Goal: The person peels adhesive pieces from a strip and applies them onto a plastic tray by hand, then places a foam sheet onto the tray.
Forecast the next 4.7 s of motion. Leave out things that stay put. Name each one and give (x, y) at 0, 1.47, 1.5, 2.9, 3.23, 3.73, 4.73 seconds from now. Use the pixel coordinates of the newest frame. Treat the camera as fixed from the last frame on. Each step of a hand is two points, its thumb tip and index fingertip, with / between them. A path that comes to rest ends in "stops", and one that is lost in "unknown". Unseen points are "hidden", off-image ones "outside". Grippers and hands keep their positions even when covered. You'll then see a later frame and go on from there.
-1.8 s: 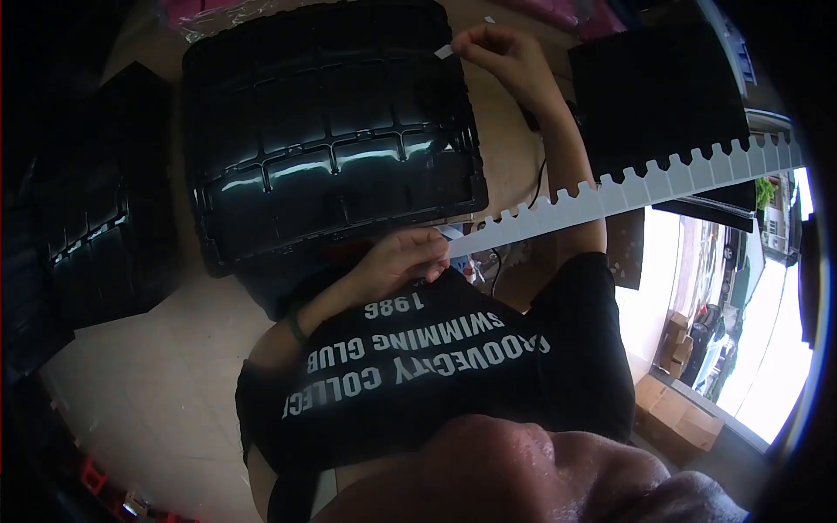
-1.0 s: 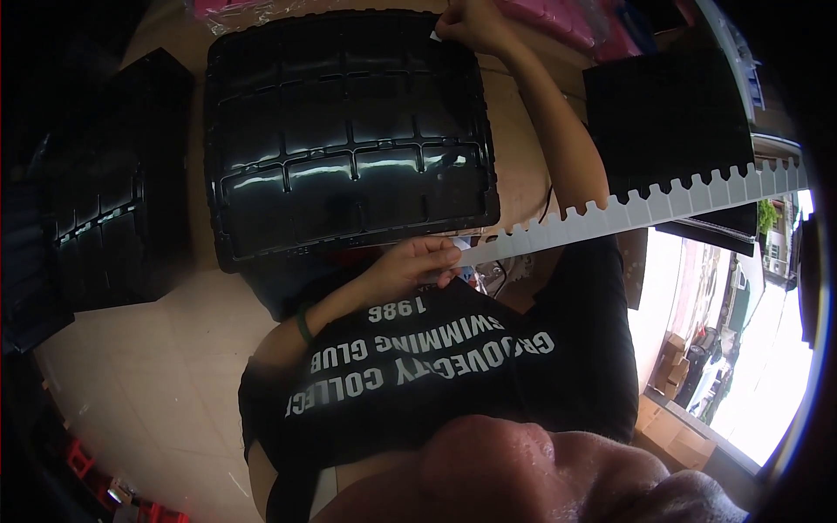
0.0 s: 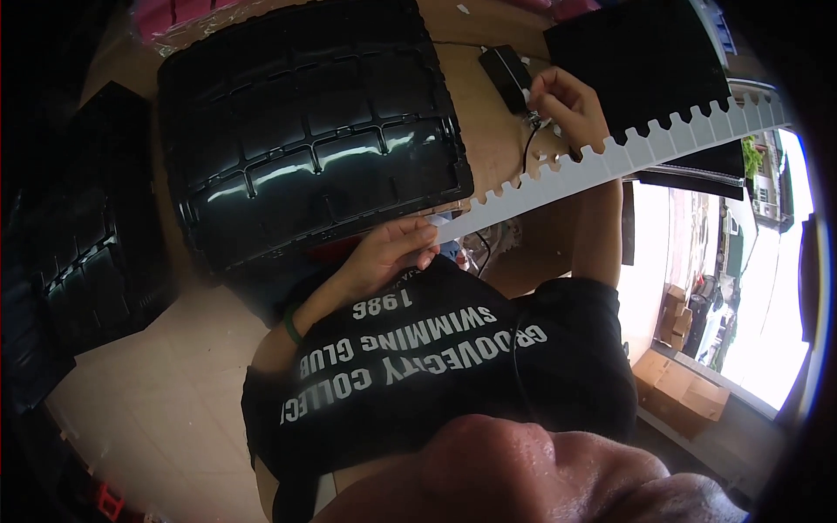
long white notched adhesive strip: (615, 160) (573, 148) (574, 148) (586, 149) (570, 143) (546, 170) (536, 130)
small white adhesive piece: hidden hidden hidden (426, 215) (398, 232) (240, 235) (236, 240)
left hand: (421, 230)/(427, 248) (336, 269)/(349, 276) (336, 269)/(349, 275) (353, 276)/(363, 287) (334, 292)/(346, 304) (335, 295)/(348, 300) (348, 258)/(358, 262)
right hand: (513, 93)/(509, 90) (208, 51)/(217, 44) (204, 56)/(213, 48) (459, 212)/(447, 196) (420, 224)/(387, 224) (247, 223)/(243, 212) (242, 234)/(240, 227)

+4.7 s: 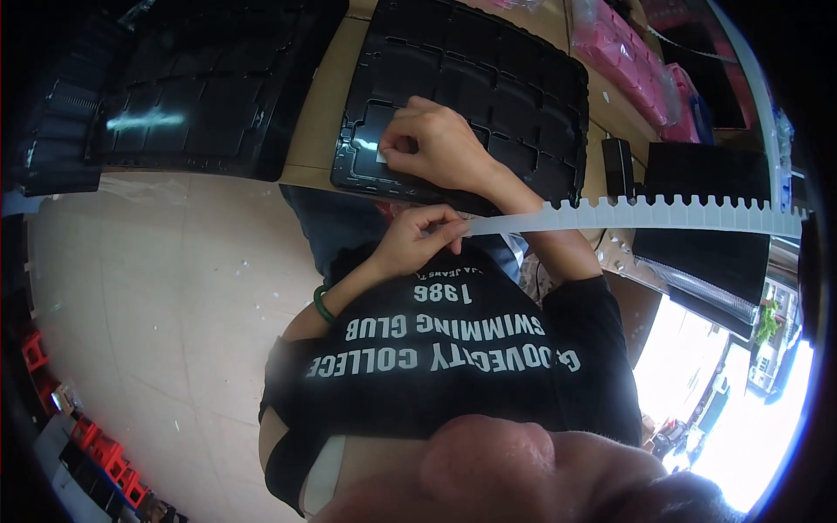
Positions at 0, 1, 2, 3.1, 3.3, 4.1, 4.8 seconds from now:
long white notched adhesive strip: (634, 216) (667, 315) (689, 185) stops
pink slotted foam sheet: hidden outside outside outside (524, 48) (490, 91) (482, 98)
left hand: (465, 230)/(466, 239) (519, 58)/(526, 41) outside outside (409, 64)/(439, 48) (371, 124)/(403, 102) (364, 134)/(396, 109)
right hand: (393, 153)/(392, 147) (681, 316)/(687, 311) outside (610, 96)/(609, 88) (592, 144)/(590, 135) (581, 190)/(582, 179) (573, 198)/(572, 187)

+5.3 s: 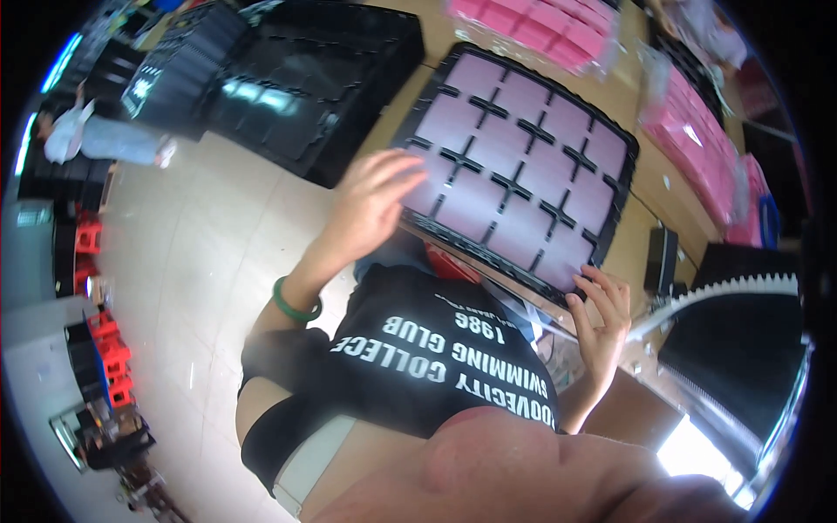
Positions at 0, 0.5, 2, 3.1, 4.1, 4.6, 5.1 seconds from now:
left hand: (391, 198)/(421, 176) (416, 211)/(427, 204) (412, 203)/(415, 199) (463, 72)/(456, 39) (475, 70)/(450, 52) (473, 69)/(437, 46) (416, 188)/(390, 145)
right hand: (572, 299)/(579, 281) (561, 279)/(566, 276) (563, 283)/(566, 282) (634, 201)/(642, 190) (599, 142)/(633, 129) (617, 149)/(653, 138) (571, 276)/(621, 249)

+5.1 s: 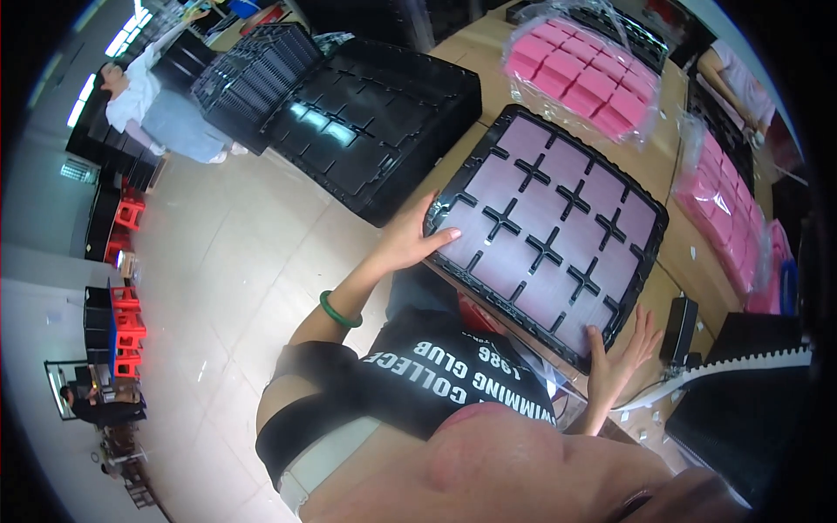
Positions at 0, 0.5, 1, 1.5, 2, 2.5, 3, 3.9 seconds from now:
left hand: (453, 233)/(432, 191) (451, 234)/(440, 192) (452, 234)/(441, 193) (439, 233)/(439, 198) (448, 247)/(442, 212) (523, 316)/(539, 312) (508, 319)/(521, 319) (458, 273)/(464, 244)
right hand: (588, 329)/(637, 304) (586, 329)/(628, 300) (586, 329)/(626, 299) (585, 333)/(623, 299) (597, 330)/(630, 302) (602, 350)/(635, 331) (606, 353)/(637, 334) (560, 335)/(574, 328)

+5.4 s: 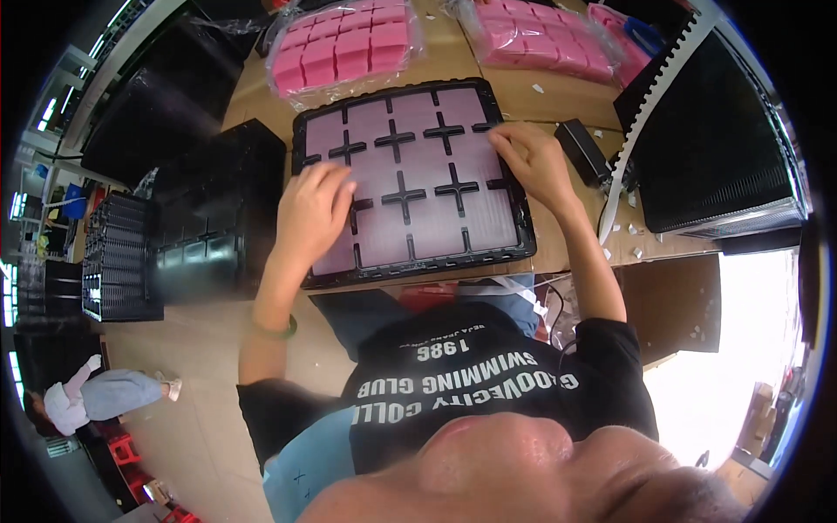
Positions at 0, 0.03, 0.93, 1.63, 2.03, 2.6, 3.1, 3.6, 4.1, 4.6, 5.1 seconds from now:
blue sticky note: (309, 468) (309, 468) (309, 468) (309, 468) (309, 468) (309, 468) (323, 492) (154, 56) outside outside outside
left hand: (351, 188)/(347, 175) (348, 177)/(346, 164) (346, 269)/(340, 252) (405, 284)/(396, 259) (434, 244)/(421, 227) (365, 142)/(373, 129) (335, 480)/(287, 510) (127, 77)/(144, 71) outside outside outside
right hand: (495, 141)/(496, 134) (491, 133)/(491, 127) (493, 232)/(497, 226) (492, 236)/(499, 232) (498, 207)/(505, 206) (505, 159)/(498, 144) (548, 210)/(542, 200) (544, 207)/(541, 198) (568, 211)/(564, 202) (571, 211)/(568, 202) (577, 217)/(575, 208)

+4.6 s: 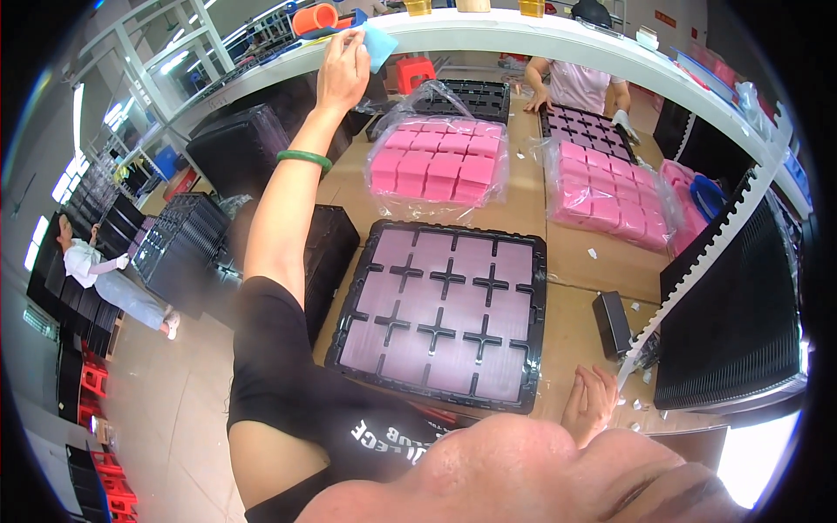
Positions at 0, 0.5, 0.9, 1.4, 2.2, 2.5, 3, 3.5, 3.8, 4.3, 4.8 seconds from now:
black plastic tray: (441, 311) (441, 311) (441, 311) (441, 311) (441, 311) (441, 311) (441, 311) (437, 320) (431, 313) (156, 281) (272, 273)
pink slotted foam sheet: (441, 311) (441, 311) (441, 311) (441, 311) (441, 311) (441, 311) (441, 311) (438, 320) (431, 310) (157, 289) hidden
blue sticky note: (377, 46) (384, 42) (388, 23) (390, 26) hidden hidden hidden hidden hidden hidden hidden
left hand: (367, 50)/(363, 32) (367, 39)/(371, 25) (361, 8)/(375, 2) (371, 5)/(367, 17) (379, 382)/(372, 352) (375, 372)/(371, 355) (392, 388)/(384, 373) (327, 341)/(336, 333) (307, 318)/(325, 314) (102, 334)/(89, 324) (288, 330)/(287, 311)
right hand: (581, 381)/(581, 372) (585, 387)/(585, 378) (582, 380)/(582, 371) (578, 386)/(577, 377) (512, 381)/(512, 373) (512, 377)/(512, 373) (504, 390)/(505, 381) (543, 366)/(567, 338) (558, 371)/(568, 340) (573, 391)/(579, 361) (572, 403)/(573, 371)

